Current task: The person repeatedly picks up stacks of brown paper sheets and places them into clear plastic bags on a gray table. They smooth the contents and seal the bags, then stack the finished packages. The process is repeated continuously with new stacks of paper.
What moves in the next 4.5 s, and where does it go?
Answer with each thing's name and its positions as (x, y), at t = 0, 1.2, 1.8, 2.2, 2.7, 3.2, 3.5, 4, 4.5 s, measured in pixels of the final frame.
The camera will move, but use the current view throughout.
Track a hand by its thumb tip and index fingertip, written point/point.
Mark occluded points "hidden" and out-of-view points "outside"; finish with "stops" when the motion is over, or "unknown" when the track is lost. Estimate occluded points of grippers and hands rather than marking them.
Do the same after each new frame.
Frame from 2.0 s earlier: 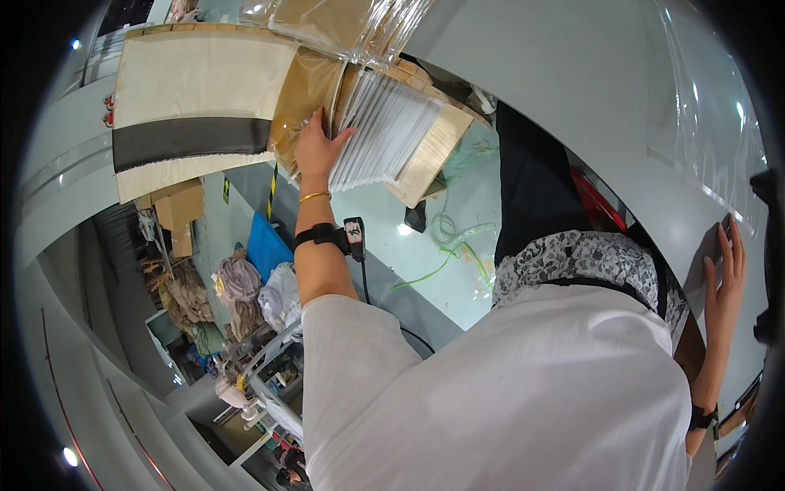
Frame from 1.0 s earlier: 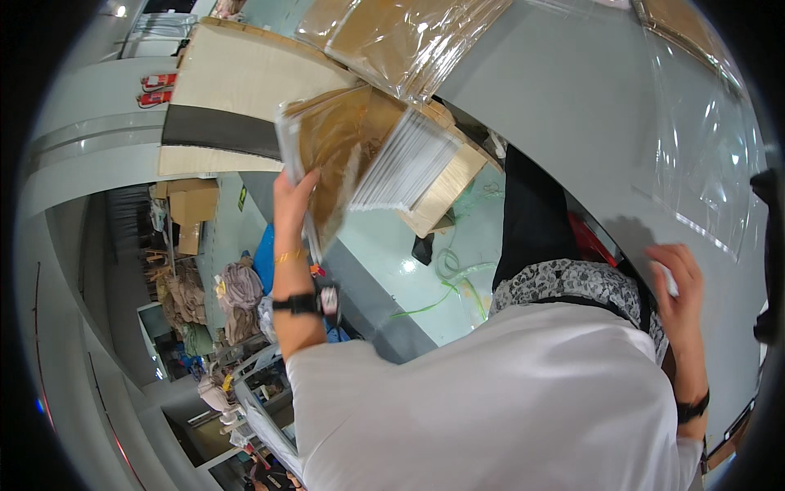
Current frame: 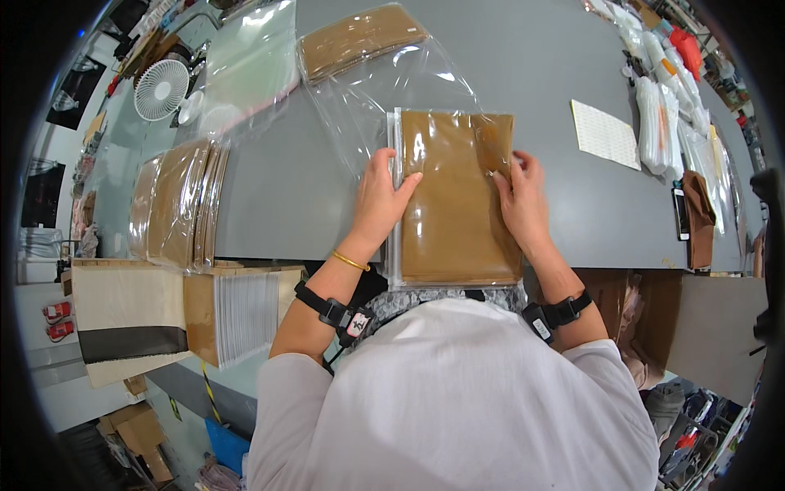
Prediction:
stack of brown sheets in zip sleeves: (454, 196) (445, 199) (541, 220) (507, 279) (479, 242) (445, 227) (459, 192) (464, 182) (472, 172)
large clear plastic bag: (386, 86) (386, 86) (386, 86) (386, 86) (386, 86) (384, 104) (380, 107) (365, 93) (367, 87)
left hand: (416, 178)/(393, 159) (394, 217)/(379, 199) (444, 234)/(447, 230) (430, 243)/(420, 249) (383, 179)/(381, 156) (376, 132)/(374, 114) (356, 165)/(349, 168) (378, 171)/(377, 171) (369, 167)/(366, 167)
right hand: (500, 175)/(507, 155) (504, 206)/(510, 195) (524, 171)/(508, 155) (545, 199)/(551, 194) (510, 258)/(506, 236) (482, 230)/(477, 211) (502, 197)/(492, 195) (491, 198)/(525, 177) (413, 209)/(408, 165)

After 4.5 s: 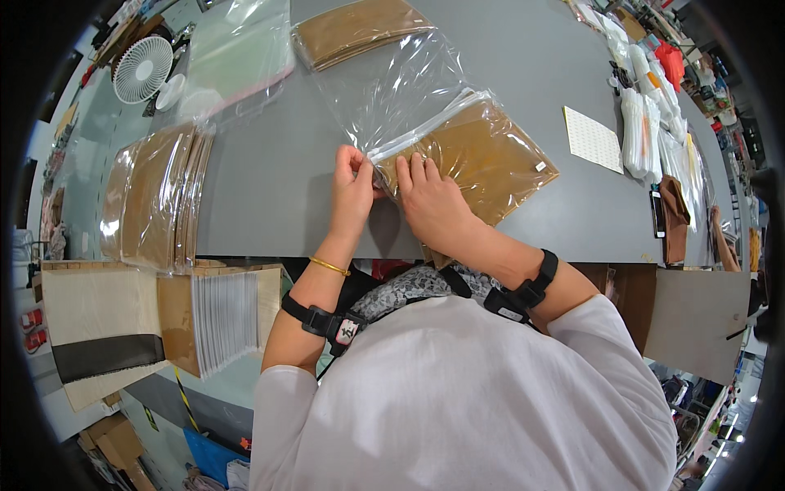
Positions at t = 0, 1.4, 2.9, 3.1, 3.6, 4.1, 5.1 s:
stack of brown sheets in zip sleeves: (472, 169) (416, 179) (410, 224) (407, 191) (399, 110) (399, 103) (385, 78)
stack of brown sheets in zip sleeves: (361, 29) (361, 29) (386, 47) (388, 42) (369, 19) stops
large clear plastic bag: (392, 76) (398, 90) (393, 137) (396, 116) (396, 62) (394, 71) (382, 75)
left hand: (369, 160)/(365, 160) (319, 194)/(306, 180) (330, 306)/(335, 294) (324, 264)/(326, 252) (374, 214)/(373, 187) (406, 201)/(398, 167) (416, 209)/(408, 177)
right hand: (411, 205)/(409, 160) (451, 218)/(442, 181) (517, 248)/(515, 253) (506, 210)/(498, 214) (437, 174)/(427, 147) (411, 139)/(407, 122) (420, 151)/(418, 117)

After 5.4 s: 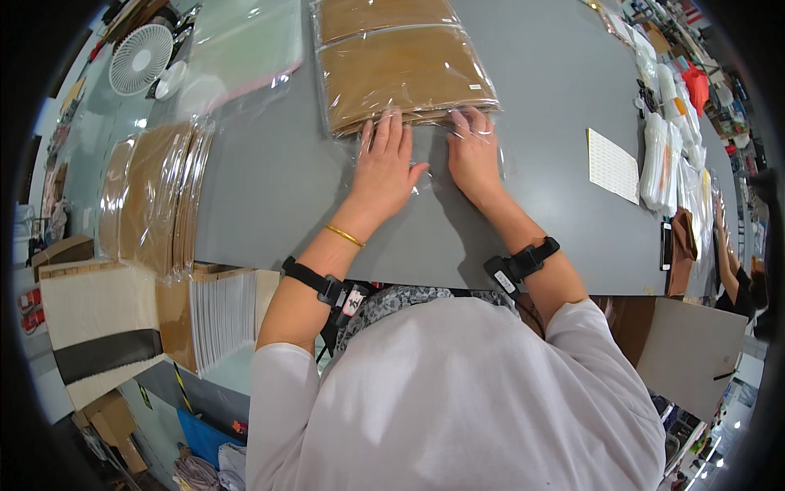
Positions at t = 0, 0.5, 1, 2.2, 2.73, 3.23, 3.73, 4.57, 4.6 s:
stack of brown sheets in zip sleeves: (402, 76) (403, 75) (403, 75) (407, 72) (414, 79) (406, 81) (404, 92) stops
large clear plastic bag: (402, 76) (403, 84) (402, 80) (412, 85) (418, 107) (414, 101) (409, 107) (406, 114) (406, 114)
left hand: (422, 165)/(407, 128) (420, 167)/(407, 131) (422, 167)/(413, 131) (418, 216)/(416, 182) (381, 124)/(384, 95) (375, 145)/(383, 113) (353, 188)/(381, 183) (342, 189)/(344, 188) (330, 197)/(332, 196)
right hand: (450, 135)/(457, 111) (453, 108)/(450, 106) (455, 102)/(457, 92) (391, 144)/(387, 125) (442, 198)/(434, 191) (541, 236)/(543, 232) (519, 166)/(494, 139) (493, 160)/(482, 136) (494, 159)/(482, 136)

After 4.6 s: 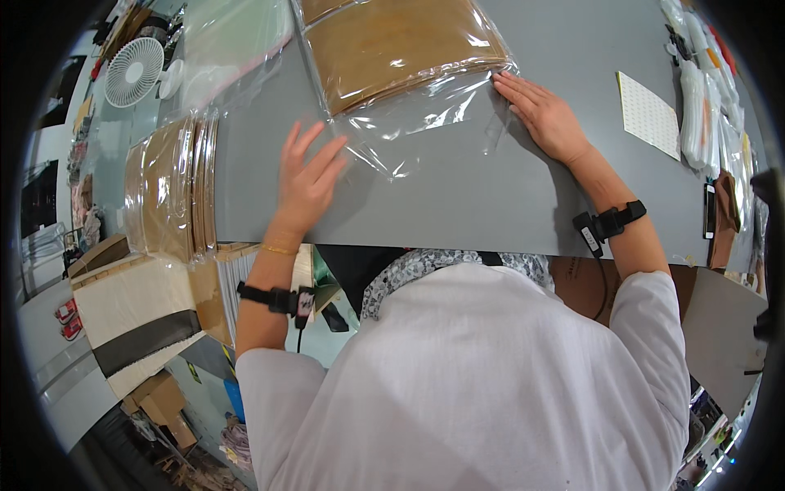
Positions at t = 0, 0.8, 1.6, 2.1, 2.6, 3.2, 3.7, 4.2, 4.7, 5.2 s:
stack of brown sheets in zip sleeves: (405, 47) (402, 49) (402, 52) (229, 113) (165, 204) (158, 191) stops
stack of brown sheets in zip sleeves: (325, 7) outside outside (147, 47) (127, 201) hidden hidden hidden (125, 196) (125, 196)
large clear plastic bag: (408, 68) (395, 33) (383, 27) (193, 99) (154, 203) (148, 192) stops
stack of brown sheets in zip sleeves: hidden hidden hidden (209, 302) (209, 302) (212, 288) (210, 287) (207, 298) (247, 314) (419, 153)
left hand: (339, 162)/(340, 161) (318, 98)/(327, 111) (343, 41)/(329, 45) (113, 143)/(104, 118) (151, 249)/(151, 250) (241, 282)/(217, 282) (238, 284)/(218, 281) (209, 308)/(205, 306) (220, 352)/(212, 329) (369, 137)/(335, 120)
right hand: (515, 107)/(499, 82) (510, 43)/(513, 62) (479, 22)/(490, 18) outside (183, 100)/(185, 82) (384, 78)/(374, 73) (537, 116)/(527, 95) (505, 124)/(492, 108) (283, 304)/(270, 258) (456, 133)/(476, 100)

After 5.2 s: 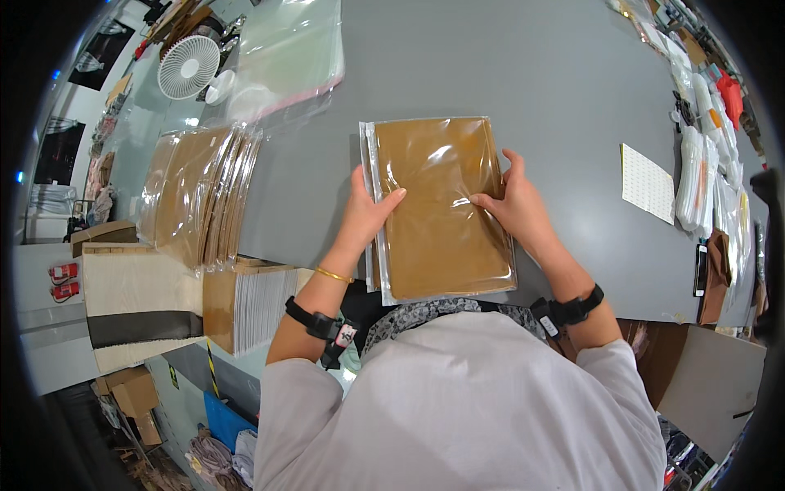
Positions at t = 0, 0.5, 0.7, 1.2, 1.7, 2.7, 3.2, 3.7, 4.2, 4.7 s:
stack of brown sheets in zip sleeves: (438, 209) (434, 206) (433, 241) (437, 206) (445, 193) (497, 211) (512, 214) (538, 198) (472, 235) (478, 181)
large clear plastic bag: hidden hidden hidden hidden hidden (280, 58) (287, 57) (360, 102) (371, 106) (385, 92)
left hand: (396, 187)/(368, 167) (396, 168)/(378, 169) (369, 102)/(350, 73) (357, 220)/(361, 205) (425, 236)/(421, 201) (336, 148)/(338, 148) (285, 98)/(286, 97) (411, 158)/(405, 154) (396, 133)/(394, 137) (375, 174)/(369, 161)
right hand: (472, 194)/(493, 166) (475, 181)/(490, 181) (526, 114)/(530, 113) (507, 200)/(510, 190) (480, 192)/(480, 156) (530, 224)/(528, 209) (546, 230)/(540, 212) (576, 234)/(559, 205) (507, 239)/(499, 228) (510, 191)/(503, 188)

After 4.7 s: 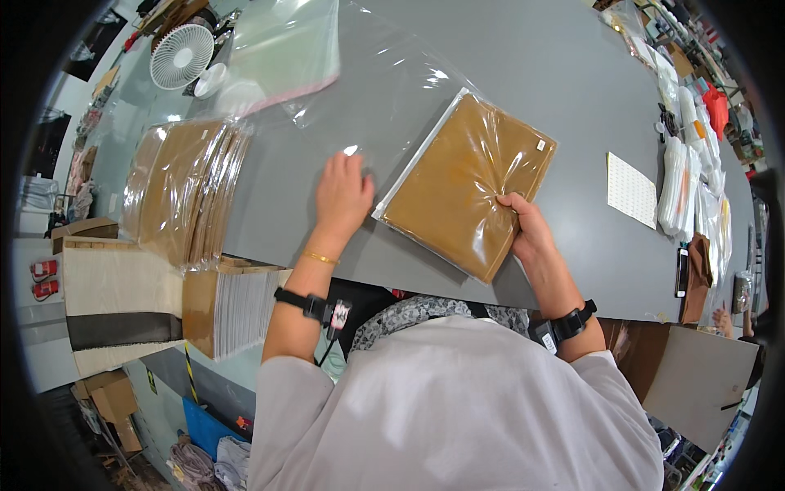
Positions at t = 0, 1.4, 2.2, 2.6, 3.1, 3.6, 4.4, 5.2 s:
stack of brown sheets in zip sleeves: (469, 184) (443, 161) (430, 251) (430, 255) (442, 141) (443, 137) (455, 157) (431, 71)
large clear plastic bag: (386, 92) (350, 102) (437, 139) (434, 181) (445, 113) (441, 114) (455, 133) (444, 111)
left hand: (367, 174)/(362, 160) (364, 163)/(357, 167) (332, 227)/(330, 205) (337, 318)/(337, 304) (377, 208)/(377, 194) (435, 232)/(432, 203) (462, 283)/(458, 247) (456, 273)/(471, 243)
right hand: (500, 195)/(492, 192) (444, 100)/(456, 78) (521, 219)/(517, 222) (534, 310)/(532, 312) (500, 191)/(498, 174) (457, 188)/(453, 156) (460, 194)/(432, 162) (457, 98)/(444, 82)

